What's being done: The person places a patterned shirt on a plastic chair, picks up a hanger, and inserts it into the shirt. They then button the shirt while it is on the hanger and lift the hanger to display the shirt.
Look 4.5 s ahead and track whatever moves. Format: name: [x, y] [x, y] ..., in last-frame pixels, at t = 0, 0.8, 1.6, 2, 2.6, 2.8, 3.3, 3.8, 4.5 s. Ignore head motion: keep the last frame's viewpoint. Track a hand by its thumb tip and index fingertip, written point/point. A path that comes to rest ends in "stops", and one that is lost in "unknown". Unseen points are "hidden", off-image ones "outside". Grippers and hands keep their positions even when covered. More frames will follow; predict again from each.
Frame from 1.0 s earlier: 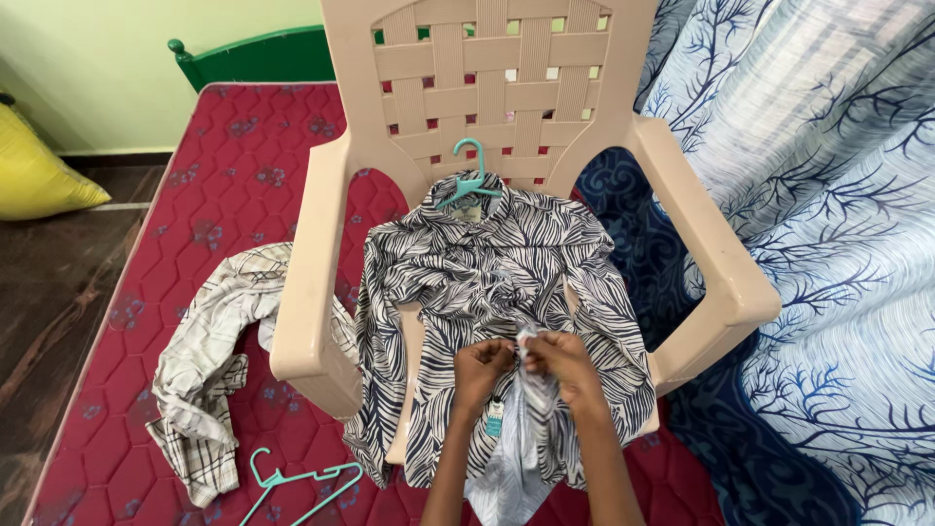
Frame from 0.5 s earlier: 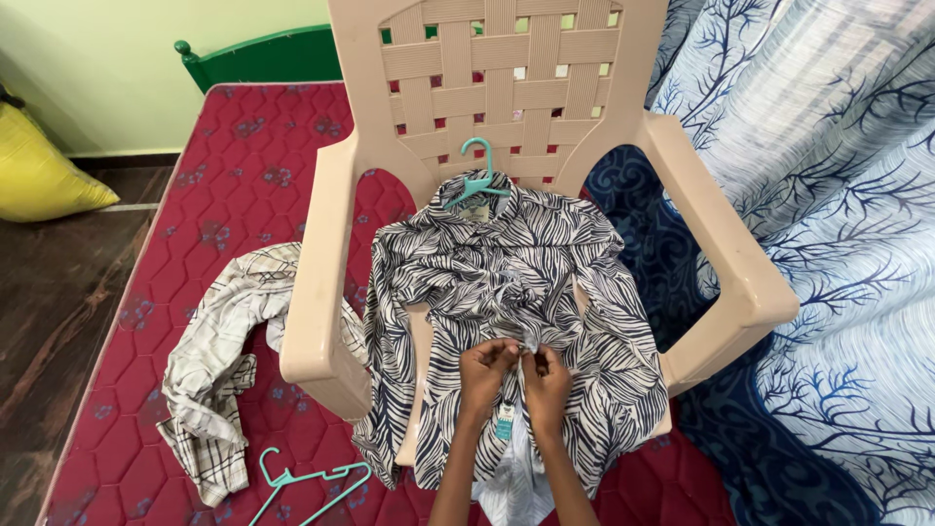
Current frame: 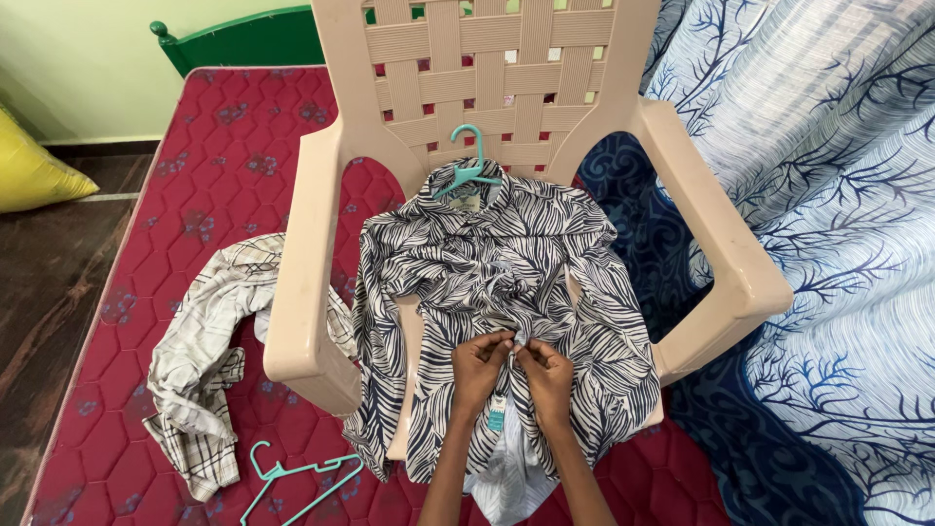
black and white leaf-patterned shirt: [500, 314] [502, 316] [506, 317] [499, 317] [487, 294] [488, 289] [541, 344] outside hidden
teal plastic hanger: [467, 174] [467, 174] [467, 174] [467, 174] [467, 167] [477, 147] [492, 72] outside hidden
left hand: [509, 343]/[512, 332] [515, 351]/[513, 345] [503, 344]/[490, 321] [438, 235]/[429, 228] [437, 186]/[432, 179] [439, 179]/[436, 170] [364, 172]/[353, 184] outside unknown
right hand: [519, 349]/[515, 345] [517, 351]/[518, 351] [519, 348]/[517, 352] [519, 220]/[523, 205] [481, 178]/[488, 165] [491, 158]/[498, 150] [526, 96]/[539, 70] [301, 163]/[273, 139] unknown

